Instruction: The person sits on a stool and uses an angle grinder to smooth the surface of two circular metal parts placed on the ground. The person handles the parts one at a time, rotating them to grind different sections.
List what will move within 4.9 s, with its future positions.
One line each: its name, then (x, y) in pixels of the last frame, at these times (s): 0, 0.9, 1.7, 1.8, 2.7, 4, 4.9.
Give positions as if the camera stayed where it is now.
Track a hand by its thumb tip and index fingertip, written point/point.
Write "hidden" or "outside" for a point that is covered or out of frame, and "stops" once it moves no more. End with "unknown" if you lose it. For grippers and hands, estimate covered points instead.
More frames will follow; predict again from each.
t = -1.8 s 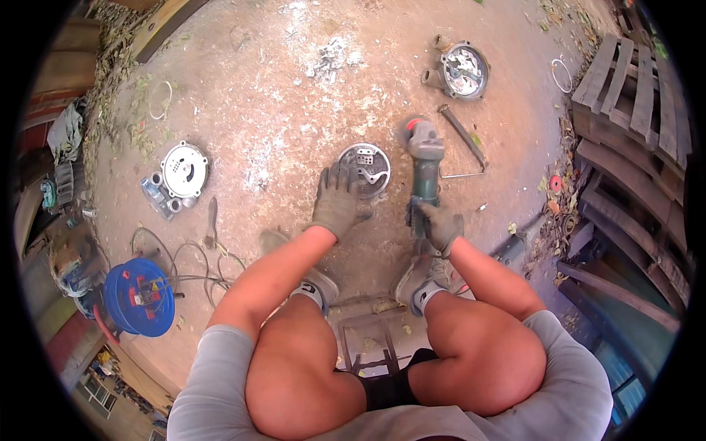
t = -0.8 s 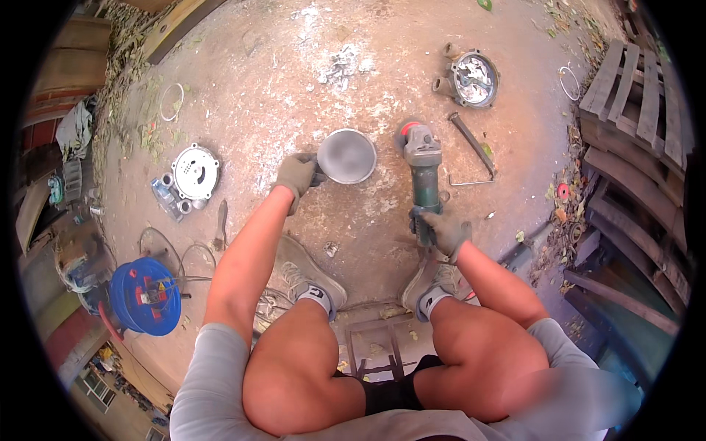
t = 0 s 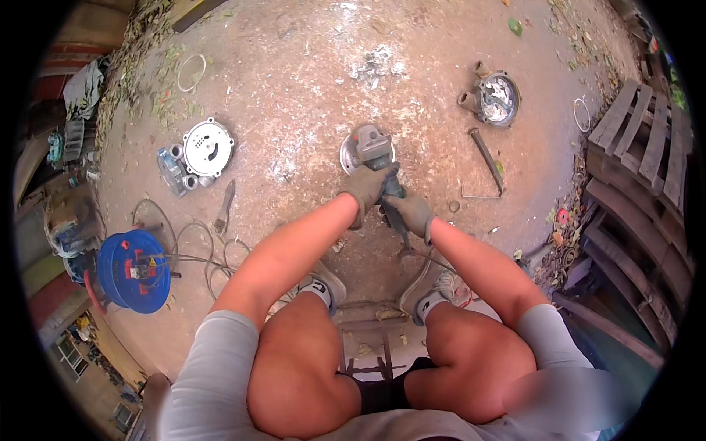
green angle grinder: (385, 179) (377, 210) (410, 200) (406, 189) (402, 198) (459, 209) (425, 219)
round perforated metal disc: (364, 151) (364, 151) (364, 151) (364, 151) (364, 151) (374, 182) (357, 176)
left hand: (394, 167)/(389, 177) (386, 209)/(377, 218) (422, 202)/(411, 201) (419, 188)/(407, 191) (417, 200)/(402, 202) (373, 197)/(362, 171) (356, 192)/(350, 169)
right hand: (384, 200)/(383, 199) (381, 235)/(382, 224) (410, 226)/(407, 222) (405, 214)/(401, 213) (399, 221)/(394, 218) (457, 223)/(451, 202) (421, 206)/(408, 209)

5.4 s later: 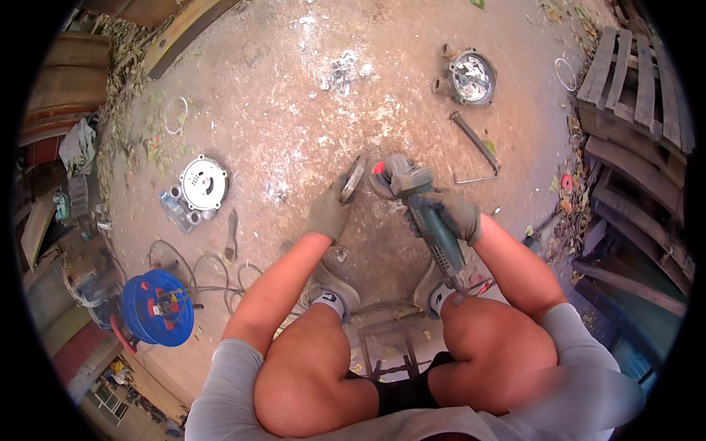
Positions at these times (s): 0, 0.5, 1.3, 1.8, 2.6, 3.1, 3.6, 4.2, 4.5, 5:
green angle grinder: (420, 207) (413, 205) (419, 198) (431, 203) (432, 197) (425, 193) (436, 197) (431, 184) (434, 184) (430, 173)
round perforated metal disc: (353, 179) (351, 175) (356, 172) (365, 171) (363, 161) (367, 156) (369, 154) stops
left hand: (353, 194)/(344, 175) (352, 185)/(343, 167) (353, 189)/(347, 166) (355, 193)/(355, 170) (360, 176)/(353, 157) (365, 175)/(358, 154) (364, 173)/(354, 162) (365, 173)/(356, 161) (368, 173)/(357, 159) (367, 170)/(358, 153)
right hand: (418, 197)/(406, 200) (409, 193)/(399, 194) (413, 186)/(403, 187) (422, 194)/(414, 192) (427, 183)/(416, 184) (421, 190)/(413, 184) (429, 193)/(420, 187) (426, 176)/(418, 177) (430, 173)/(421, 177) (424, 164)/(415, 169)

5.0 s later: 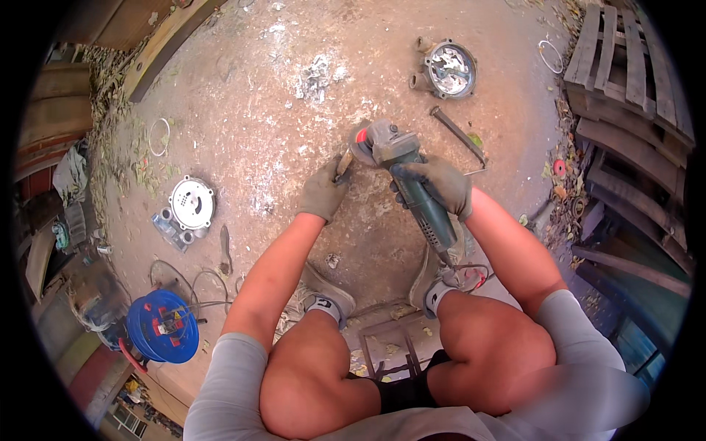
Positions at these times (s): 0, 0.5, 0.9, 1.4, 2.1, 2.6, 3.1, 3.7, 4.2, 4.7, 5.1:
green angle grinder: (409, 176) (416, 172) (421, 178) (408, 198) (410, 193) (409, 187) (417, 198) (405, 196) (423, 191) (409, 195) (406, 197)
round perforated metal disc: (349, 155) (351, 147) (353, 146) (342, 171) (353, 167) (349, 164) (352, 161) (349, 159) (353, 155) (338, 178) (341, 176)
left hand: (348, 176)/(339, 159) (349, 173)/(340, 162) (347, 173)/(339, 162) (338, 197)/(328, 194) (347, 195)/(339, 166) (343, 190)/(335, 163) (347, 184)/(338, 165) (344, 183)/(336, 163) (353, 175)/(337, 152) (340, 193)/(330, 179) (340, 193)/(330, 179)
right hand: (402, 168)/(394, 173) (404, 163)/(399, 167) (410, 164)/(403, 171) (401, 190)/(393, 189) (401, 184)/(395, 187) (404, 175)/(397, 178) (407, 185)/(401, 193) (396, 192)/(393, 188) (414, 185)/(409, 187) (397, 192)/(394, 193) (398, 188)/(392, 189)

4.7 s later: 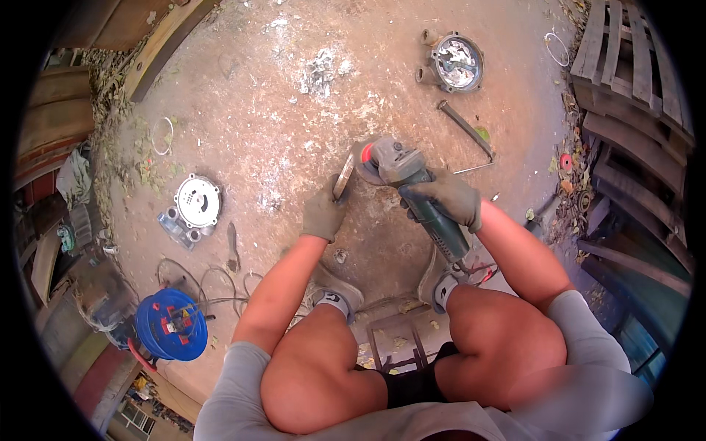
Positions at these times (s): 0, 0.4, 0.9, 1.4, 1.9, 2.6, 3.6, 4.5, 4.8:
green angle grinder: (417, 192) (414, 193) (415, 192) (423, 197) (422, 184) (422, 192) (420, 205) (420, 197) (426, 207)
round perforated metal disc: (345, 173) (348, 171) (352, 166) (356, 162) (351, 157) (348, 167) (353, 164) (350, 146) (343, 178)
left hand: (347, 189)/(337, 175) (347, 189)/(337, 174) (351, 188)/(339, 174) (357, 178)/(342, 162) (351, 175)/(342, 156) (348, 188)/(338, 169) (351, 189)/(338, 172) (352, 171)/(339, 154) (341, 192)/(331, 175)
right hand: (405, 189)/(402, 189) (406, 185)/(400, 185) (407, 184)/(401, 187) (414, 190)/(407, 190) (414, 171)/(407, 178) (413, 182)/(405, 182) (408, 202)/(403, 197) (413, 193)/(408, 190) (418, 203)/(412, 202)

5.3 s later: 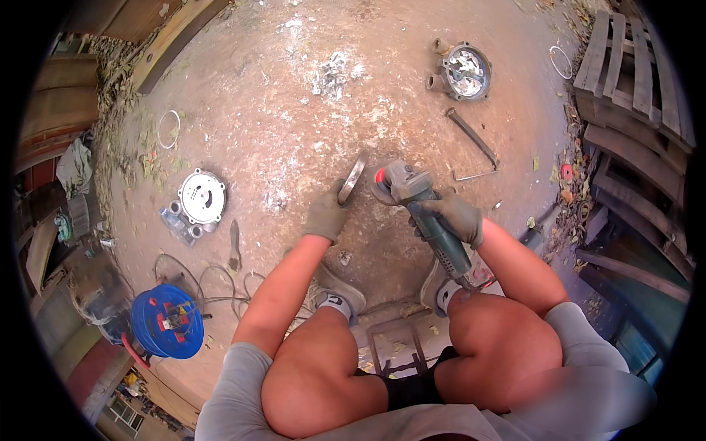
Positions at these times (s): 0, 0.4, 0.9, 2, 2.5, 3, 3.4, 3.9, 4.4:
green angle grinder: (424, 212) (424, 206) (419, 204) (429, 190) (430, 195) (432, 200) (425, 194) (427, 189) (435, 194)
round perforated metal disc: (352, 179) (354, 179) (357, 173) (362, 160) stops
left hand: (349, 197)/(341, 179) (349, 196)/(342, 180) (354, 191)/(347, 181) (357, 186)/(349, 168) (361, 184)/(352, 172) (363, 181)/(353, 174) (361, 182)/(351, 176) (361, 181)/(354, 159) (360, 178)/(353, 159)
right hand: (416, 207)/(411, 206) (414, 200)/(408, 198) (410, 200)/(406, 201) (421, 181)/(413, 184) (421, 190)/(414, 190) (422, 198)/(415, 194) (417, 191)/(411, 186) (425, 179)/(414, 180) (427, 180)/(418, 185)

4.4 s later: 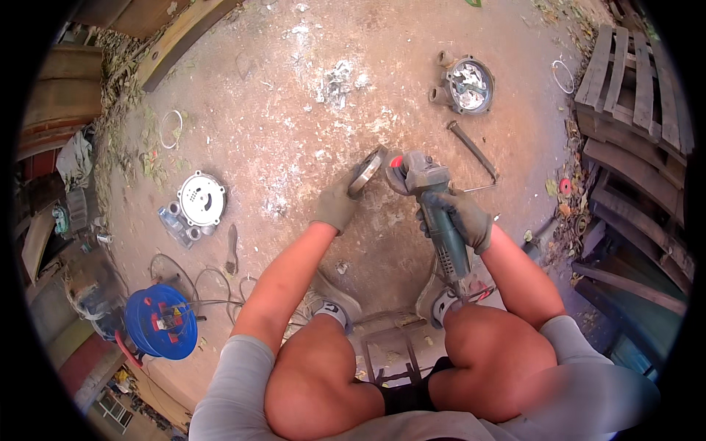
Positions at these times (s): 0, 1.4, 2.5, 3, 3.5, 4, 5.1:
green angle grinder: (435, 207) (437, 214) (425, 208) (427, 202) (444, 203) (444, 216) (501, 184)
round perforated metal disc: (367, 172) (364, 162) (366, 165) (368, 175) (350, 170) (215, 199) (231, 190)
left hand: (360, 188)/(354, 170) (365, 183)/(353, 175) (359, 187)/(355, 166) (354, 197)/(353, 179) (356, 187)/(350, 173) (225, 220)/(216, 206) (430, 109)/(411, 70)
right hand: (427, 194)/(418, 198) (430, 209)/(424, 208) (414, 207)/(411, 201) (421, 197)/(413, 197) (440, 188)/(430, 194) (441, 210)/(434, 208) (503, 173)/(496, 172)

